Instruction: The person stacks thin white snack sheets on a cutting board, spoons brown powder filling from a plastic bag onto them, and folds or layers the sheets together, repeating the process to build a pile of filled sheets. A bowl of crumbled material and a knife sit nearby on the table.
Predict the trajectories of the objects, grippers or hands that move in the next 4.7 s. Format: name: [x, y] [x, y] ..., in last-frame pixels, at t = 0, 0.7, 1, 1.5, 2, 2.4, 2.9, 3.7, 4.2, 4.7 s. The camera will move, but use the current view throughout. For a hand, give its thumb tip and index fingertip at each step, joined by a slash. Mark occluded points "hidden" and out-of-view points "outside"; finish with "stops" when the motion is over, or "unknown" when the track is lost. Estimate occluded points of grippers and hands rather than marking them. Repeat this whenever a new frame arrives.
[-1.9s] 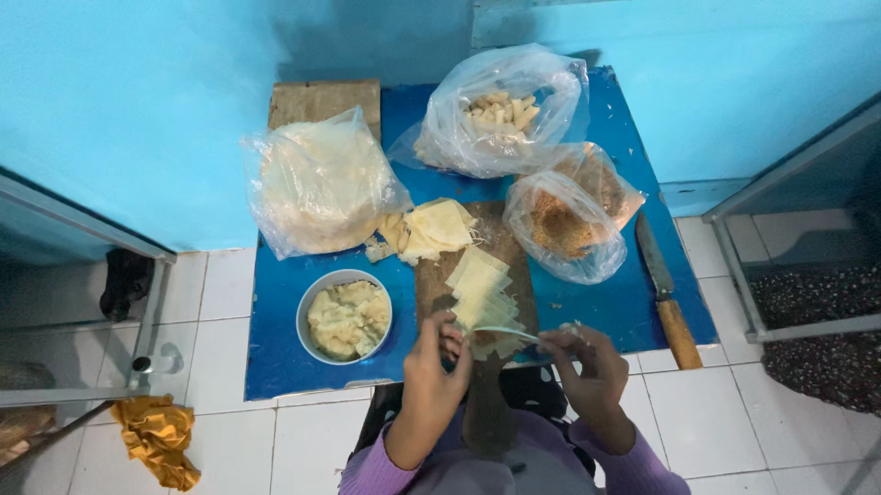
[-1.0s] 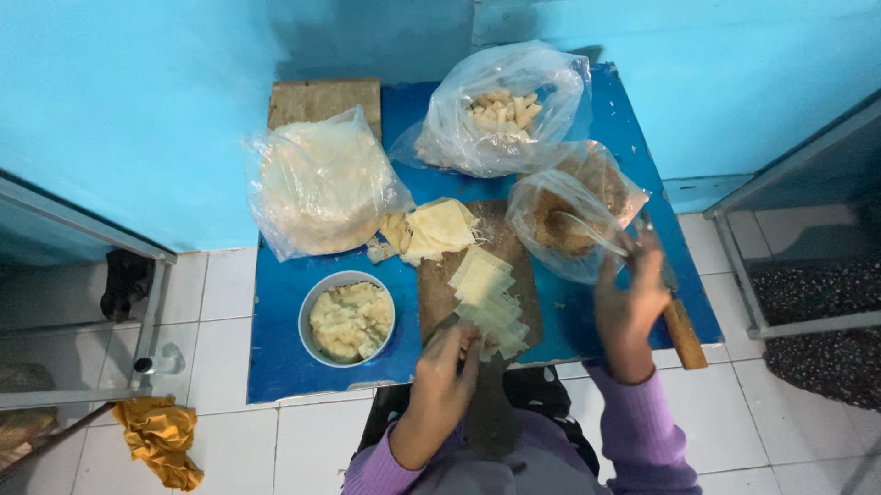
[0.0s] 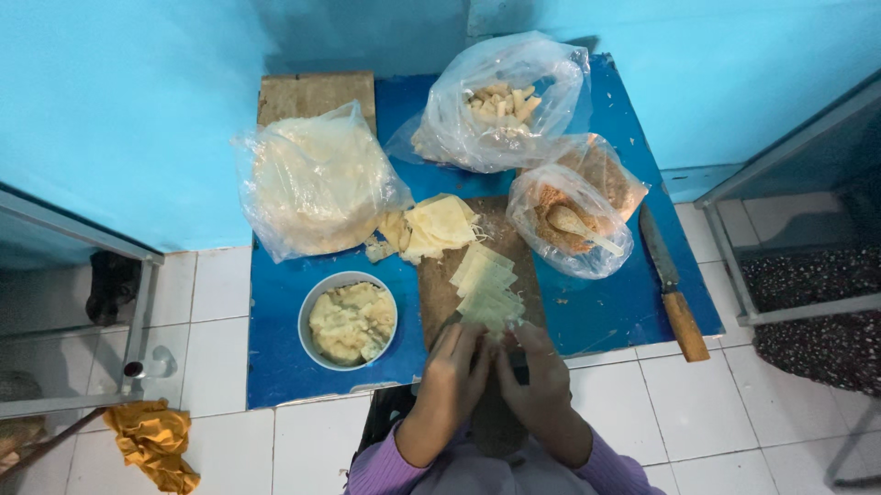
thin square pastry wrapper: [493, 338] [494, 340] [493, 334] [492, 326] [490, 320] [488, 314] [485, 315] [503, 321] hidden hidden
left hand: [486, 346]/[482, 330] [487, 370]/[488, 344] [486, 353]/[488, 336] [481, 342]/[484, 334] [483, 342]/[484, 331] [478, 330]/[480, 321] [473, 329]/[476, 317] [494, 335]/[482, 286] [490, 341]/[467, 284] [476, 339]/[456, 326]
right hand: [501, 351]/[516, 326] [505, 359]/[501, 333] [501, 350]/[511, 311] [505, 337]/[508, 305] [502, 339]/[499, 295] [503, 327]/[491, 298] [497, 324]/[491, 302] [514, 317]/[522, 268] [576, 227]/[582, 196] [591, 246]/[611, 219]

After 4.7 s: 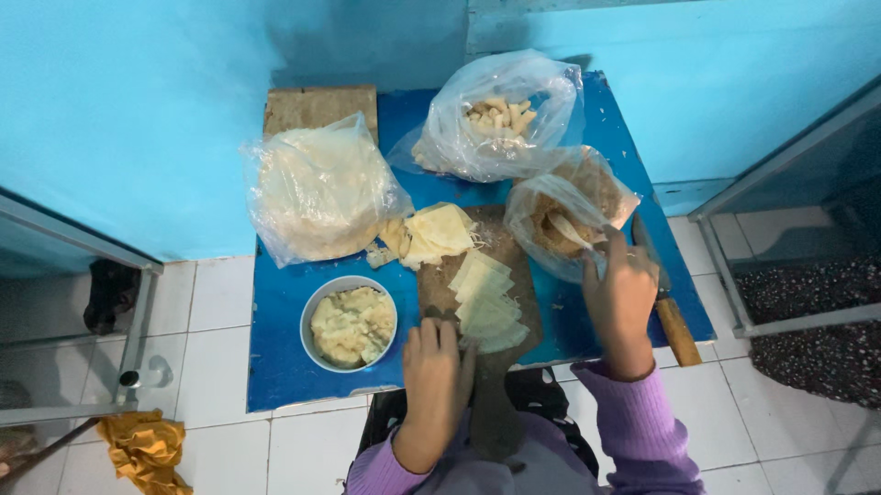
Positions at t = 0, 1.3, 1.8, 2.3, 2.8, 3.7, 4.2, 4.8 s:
small pale plastic spoon: [577, 237] [545, 293] [515, 337] [580, 239] stops
left hand: [474, 346]/[454, 334] [468, 348]/[462, 321] [468, 341]/[460, 315] [481, 342]/[474, 328] [483, 349]/[484, 333] [482, 353]/[481, 335] [486, 368]/[484, 344] [476, 345]/[483, 333]
right hand: [587, 255]/[606, 229] [582, 293]/[596, 277] [541, 351]/[558, 335] [586, 267]/[610, 244] [509, 340]/[523, 297] [495, 355]/[514, 327] [502, 353]/[503, 336] [499, 340]/[500, 316]

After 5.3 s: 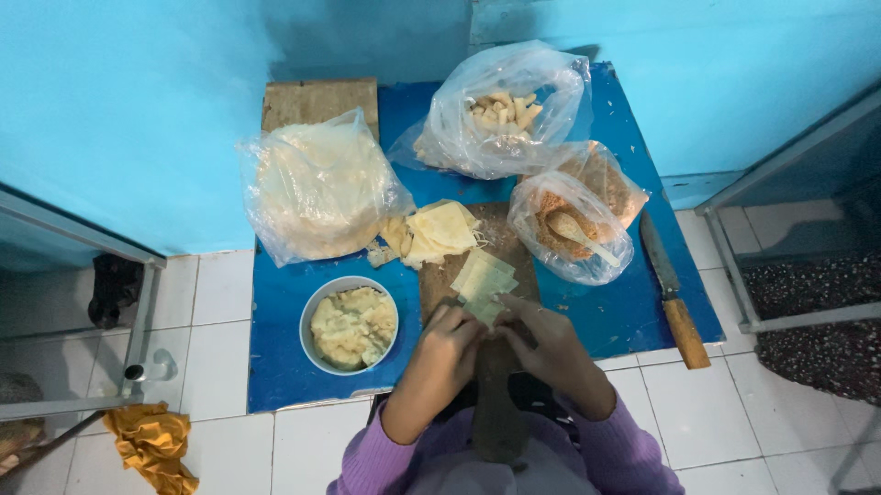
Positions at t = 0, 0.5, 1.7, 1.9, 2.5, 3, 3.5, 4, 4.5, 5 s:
small pale plastic spoon: [580, 234] [580, 234] [580, 234] [580, 234] [579, 234] [595, 226] [593, 235] [523, 310] [519, 311] [598, 239]
thin square pastry wrapper: [490, 319] [488, 316] [504, 330] [531, 314] hidden hidden hidden hidden hidden hidden
left hand: [477, 339]/[484, 330] [477, 331]/[481, 321] [510, 338]/[482, 282] [496, 342]/[470, 287] [476, 332]/[452, 312] [475, 330]/[466, 327] [473, 331]/[462, 324] [470, 323]/[461, 315] [469, 319]/[462, 316] [480, 326]/[478, 317]
right hand: [502, 331]/[498, 295] [499, 333]/[495, 306] [513, 336]/[508, 286] [536, 317]/[537, 262] [594, 253]/[611, 226] [609, 233]/[619, 224] [626, 240]/[639, 232] [563, 317]/[570, 313] [557, 327]/[563, 324] [617, 259]/[636, 244]

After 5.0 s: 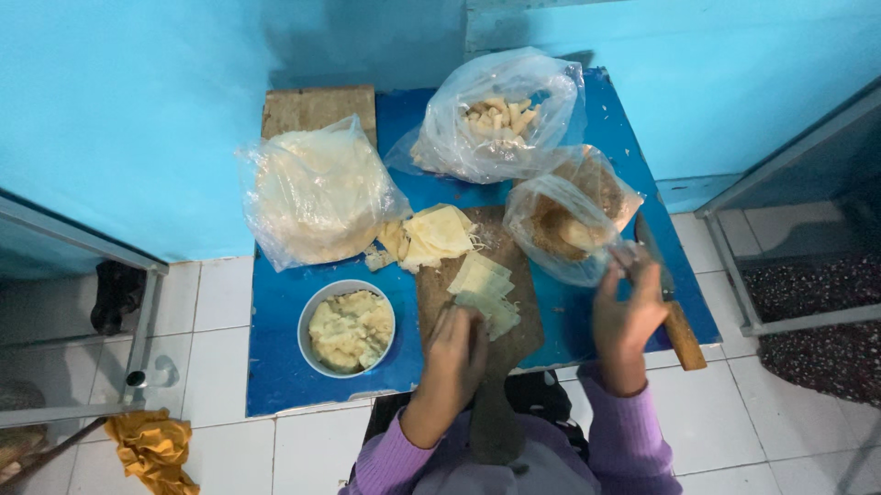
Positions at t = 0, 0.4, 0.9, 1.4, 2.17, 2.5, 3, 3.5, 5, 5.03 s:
small pale plastic spoon: [595, 242] [571, 238] stops
thin square pastry wrapper: [494, 320] [498, 324] [499, 322] [496, 317] [491, 320] [492, 312] [488, 308] [484, 314] [479, 304] [479, 303]
left hand: [479, 329]/[476, 320] [480, 329]/[482, 316] [484, 338]/[489, 321] [490, 331]/[485, 311] [488, 345]/[487, 324] [488, 336]/[487, 321] [476, 322]/[478, 314] [479, 325]/[479, 312] [471, 313]/[477, 300] [471, 313]/[477, 300]
right hand: [614, 262]/[633, 246] [515, 325]/[537, 285] [518, 322]/[535, 281] [508, 328]/[522, 301] [504, 331]/[503, 304] [501, 329]/[500, 305] [499, 315]/[492, 275] [503, 330]/[494, 314] [491, 315]/[477, 290] [491, 316]/[477, 290]

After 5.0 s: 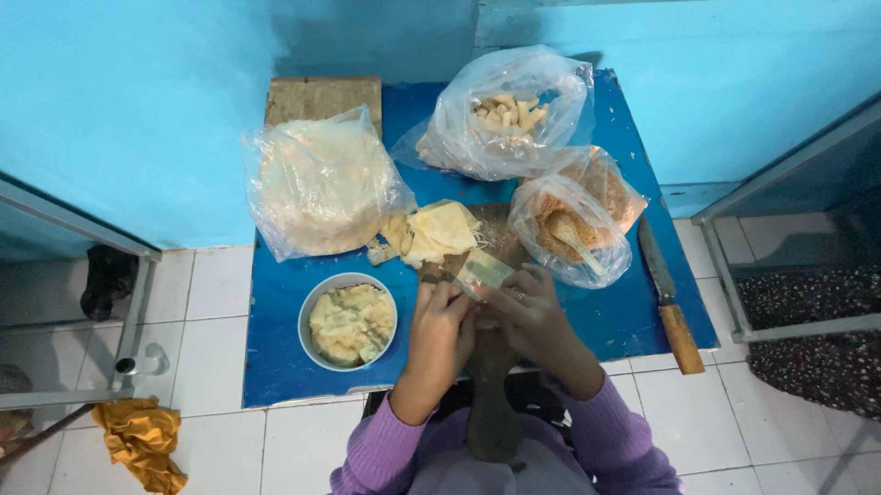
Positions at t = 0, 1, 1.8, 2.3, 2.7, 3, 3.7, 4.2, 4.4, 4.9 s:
small pale plastic spoon: [573, 238] [573, 238] [573, 238] [573, 238] [571, 240] [577, 233] [566, 267] [513, 313] stops
thin square pastry wrapper: [479, 301] [467, 287] [511, 311] hidden hidden hidden hidden hidden hidden hidden
thin square pastry wrapper: hidden hidden hidden [489, 307] [489, 307] [493, 309] [490, 318] stops
left hand: [471, 311]/[477, 298] [469, 315]/[456, 272] [506, 319]/[487, 275] [478, 314]/[466, 282] [471, 320]/[457, 313] [471, 312]/[464, 302] [465, 327]/[463, 305] [466, 322]/[461, 302] [467, 321]/[462, 301] [480, 321]/[463, 299]
right hand: [490, 314]/[478, 288] [485, 296]/[477, 273] [523, 318]/[528, 266] [596, 225]/[647, 167] [590, 259]/[603, 241] [593, 244]/[605, 230] [607, 277]/[622, 259] [550, 325]/[562, 309] stops

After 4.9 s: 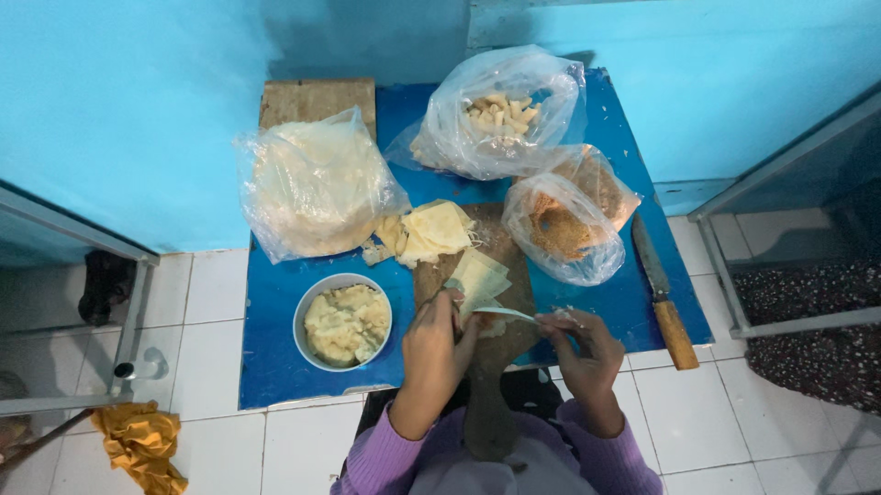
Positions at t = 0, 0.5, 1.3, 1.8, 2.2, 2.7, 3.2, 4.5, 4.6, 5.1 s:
small pale plastic spoon: [509, 312] [513, 311] [572, 236] stops
thin square pastry wrapper: [487, 323] [486, 320] [489, 317] [488, 309] [485, 310] [484, 311] [483, 308] [479, 303] stops
left hand: [477, 320]/[460, 298] [465, 324]/[456, 305] [471, 328]/[470, 318] [476, 332]/[480, 319] [475, 331]/[476, 309] [478, 334]/[480, 320] [478, 347]/[480, 323] [471, 326]/[478, 311] [468, 320]/[476, 306] [468, 310]/[472, 304]
right hand: [549, 327]/[560, 311] [551, 318]/[566, 296] [507, 326]/[519, 291] [498, 322]/[519, 278] [495, 326]/[509, 299] [501, 339]/[526, 302] [496, 341]/[494, 318] [492, 317]/[487, 281] [493, 316]/[486, 275] [488, 317]/[487, 285]

